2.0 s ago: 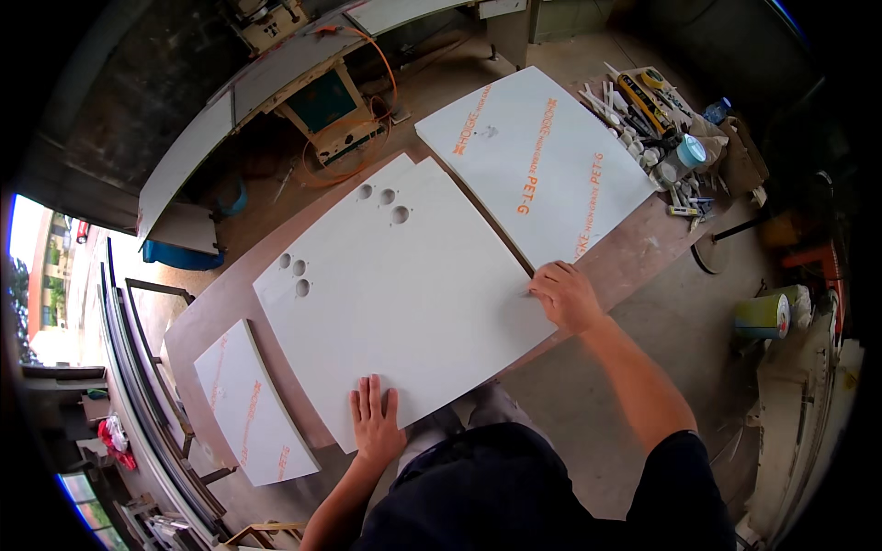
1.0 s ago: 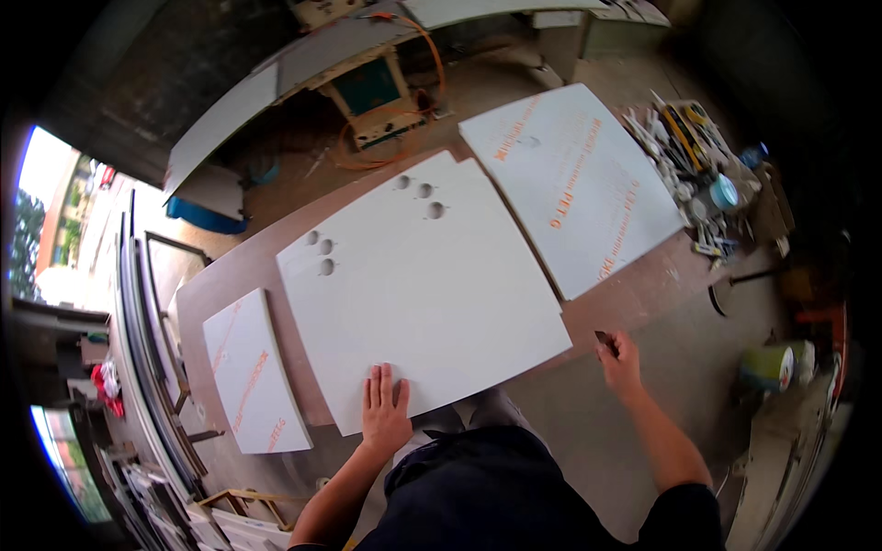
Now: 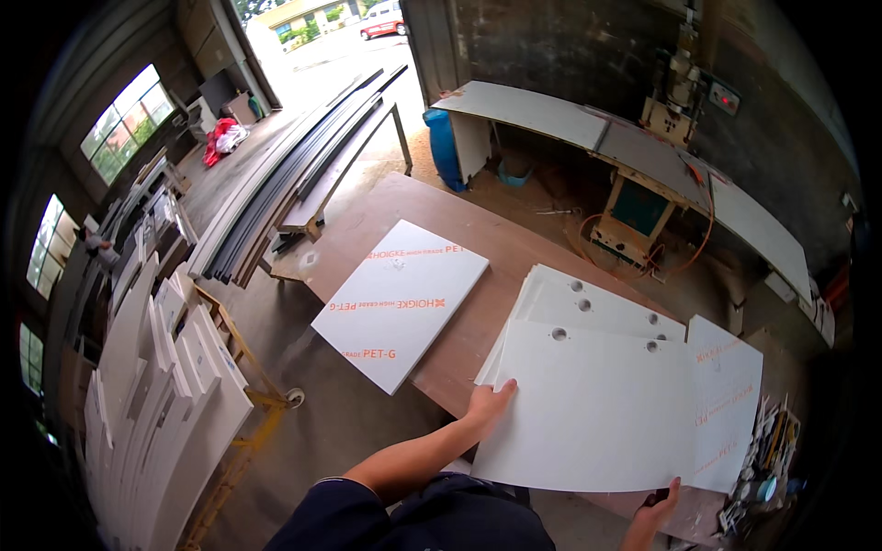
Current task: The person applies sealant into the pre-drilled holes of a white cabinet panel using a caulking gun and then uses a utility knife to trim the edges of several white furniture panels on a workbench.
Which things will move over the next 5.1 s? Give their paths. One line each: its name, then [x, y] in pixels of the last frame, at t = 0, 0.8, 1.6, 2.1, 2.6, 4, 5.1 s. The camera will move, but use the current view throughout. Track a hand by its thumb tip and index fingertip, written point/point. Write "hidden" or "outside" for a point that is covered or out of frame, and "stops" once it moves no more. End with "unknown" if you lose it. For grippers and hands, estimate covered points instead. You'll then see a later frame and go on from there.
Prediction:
small metal utility blade: [657, 496] [501, 291] [580, 306] [547, 307] [513, 372] [638, 479] [498, 431]
white cabinet panel with two hinge holes: [593, 406] [403, 301] [406, 288] [419, 287] stops
left hand: [509, 379]/[502, 397] [348, 359]/[362, 373] [358, 372]/[372, 383] [380, 442]/[386, 452] [397, 424]/[400, 430] [526, 351]/[538, 332] unknown
right hand: [679, 476]/[673, 476] [489, 291]/[490, 298] [581, 313]/[582, 309] [552, 312]/[550, 310] [516, 389]/[515, 388] [635, 485]/[637, 485] [497, 433]/[497, 432]

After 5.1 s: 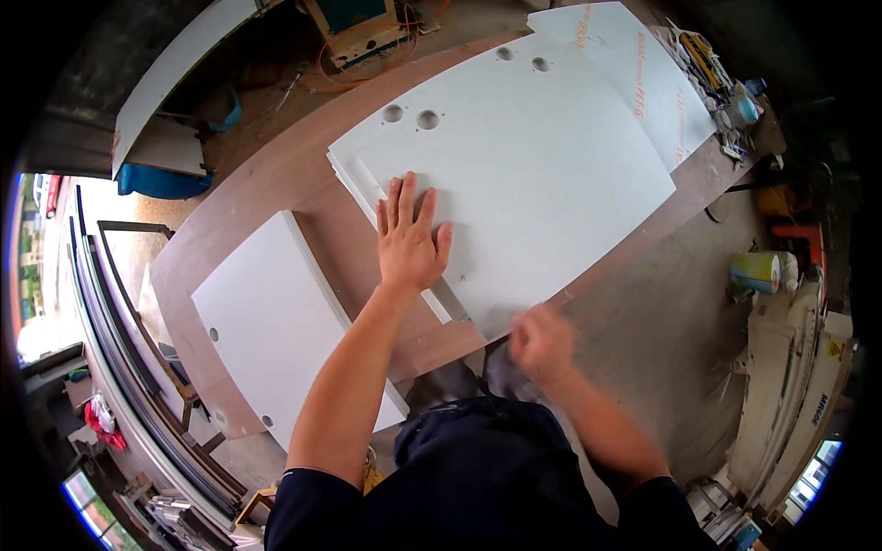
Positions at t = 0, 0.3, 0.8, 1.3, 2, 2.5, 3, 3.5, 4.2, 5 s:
small metal utility blade: [514, 325] [518, 306] [637, 197] [653, 202] [567, 50] [574, 50] [514, 72] [552, 63] [546, 62] [455, 112]
right hand: [515, 326]/[516, 327] [517, 319]/[517, 323] [643, 206]/[644, 209] [662, 199]/[662, 198] [574, 55]/[576, 58] [566, 46]/[569, 50] [524, 76]/[527, 80] [570, 64]/[572, 68] [549, 66]/[550, 71] [462, 115]/[465, 119]

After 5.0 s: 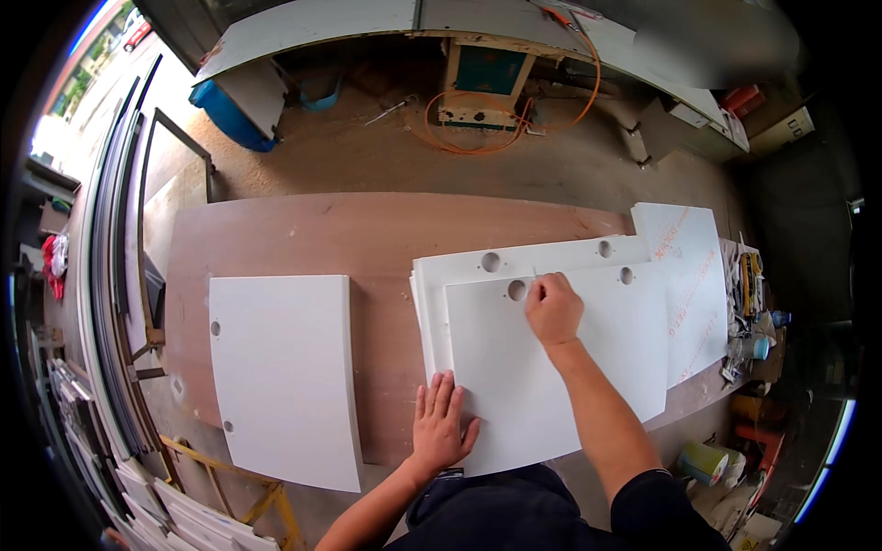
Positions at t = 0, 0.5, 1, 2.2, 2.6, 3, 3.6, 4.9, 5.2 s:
small metal utility blade: [537, 277] [489, 277] [460, 278] [461, 431] [466, 473] [489, 462] [673, 300] hidden hidden
right hand: [542, 283]/[542, 288] [484, 288]/[483, 294] [472, 285]/[472, 292] [476, 421]/[476, 421] [486, 463]/[488, 463] [489, 453]/[494, 453] [672, 306]/[668, 309] [600, 391]/[602, 395] [618, 380]/[620, 383]

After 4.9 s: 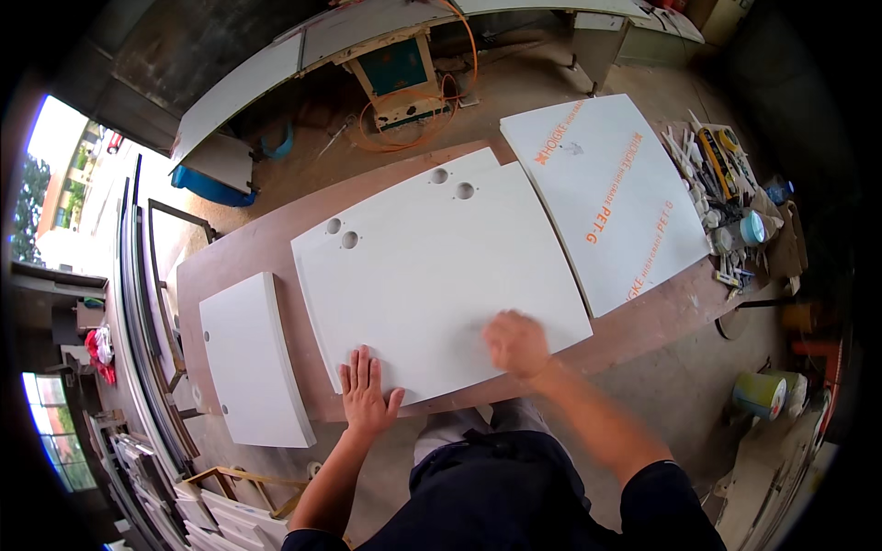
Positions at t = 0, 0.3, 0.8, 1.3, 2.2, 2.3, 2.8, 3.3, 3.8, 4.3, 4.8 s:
small metal utility blade: hidden hidden [489, 410] [635, 326] [625, 326] hidden hidden hidden hidden hidden hidden
white cabinet panel with two hinge holes and PET-G film backing: [448, 287] [448, 287] [448, 287] [448, 287] [439, 283] [412, 266] [199, 334] [201, 397] [230, 424] [256, 382] [262, 368]
left hand: [403, 389]/[376, 359] [425, 378]/[397, 347] [446, 353]/[424, 318] [535, 402]/[541, 370] [332, 319]/[353, 340] [318, 329]/[345, 345] [217, 369]/[240, 331] [199, 482]/[187, 451] [263, 516]/[254, 484] [311, 454]/[308, 440] [292, 431]/[303, 429]
right hand: [501, 323]/[503, 327] [523, 307]/[526, 309] [508, 406]/[511, 405] [625, 329]/[627, 328] [619, 296]/[623, 288] [615, 293]/[622, 272] [202, 387]/[209, 348] [196, 236]/[193, 242] [273, 310]/[280, 310] [276, 264]/[281, 263] [314, 325]/[326, 318]

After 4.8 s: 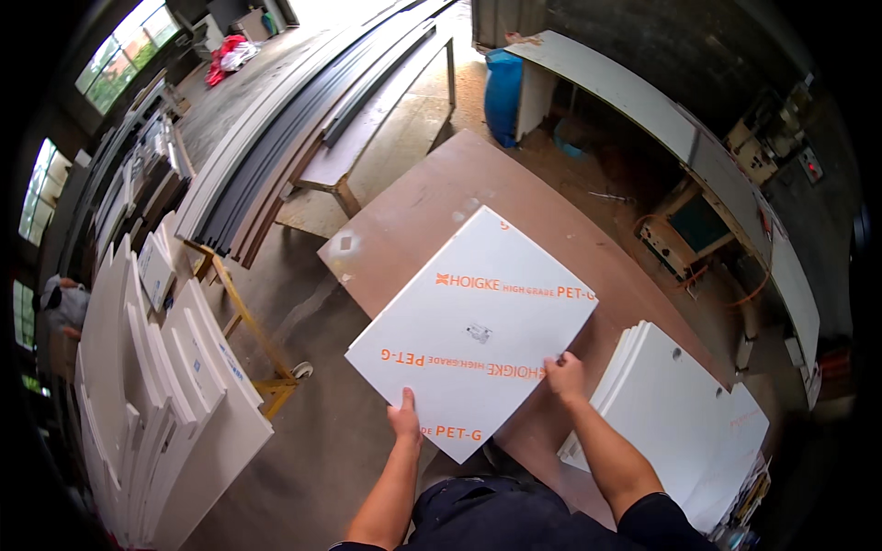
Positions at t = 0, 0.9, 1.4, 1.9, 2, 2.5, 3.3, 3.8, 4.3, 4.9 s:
small metal utility blade: hidden [655, 332] [621, 356] [625, 357] [609, 384] [588, 426] [660, 486] [659, 498] [560, 451] [555, 452]
left hand: [404, 389]/[406, 390] [440, 454]/[429, 432] [480, 467]/[480, 452] [476, 471]/[477, 459] [479, 469]/[479, 458] [485, 466]/[488, 454] [518, 438]/[526, 427] [544, 429]/[539, 427] [504, 413]/[499, 406] [527, 415]/[528, 407]
right hand: [549, 355]/[558, 359] [653, 331]/[654, 328] [631, 358]/[630, 358] [631, 363]/[630, 361] [618, 393]/[616, 390] [587, 445]/[585, 443] [657, 490]/[658, 490] [656, 501]/[657, 502] [561, 457]/[562, 461] [553, 458]/[555, 462]

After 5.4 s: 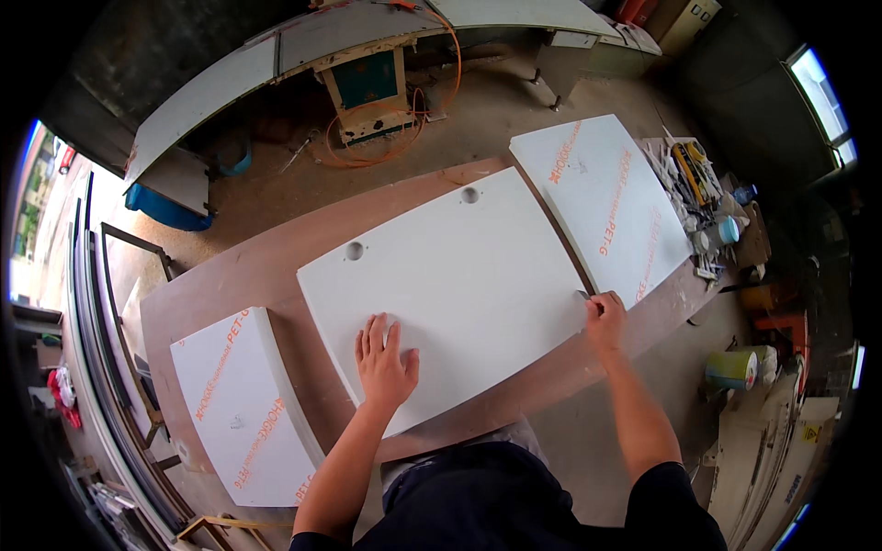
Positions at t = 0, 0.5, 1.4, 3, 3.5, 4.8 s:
small metal utility blade: [586, 296] [526, 232] [506, 182] [322, 266] [325, 275] [326, 256]
left hand: [410, 351]/[395, 325] [420, 317]/[400, 295] [428, 316]/[409, 293] [410, 420]/[391, 395] stops
right hand: [587, 306]/[588, 307] [537, 226]/[539, 226] [517, 179]/[518, 183] [326, 267]/[325, 268] [331, 266]/[327, 268] [330, 259]/[331, 261]

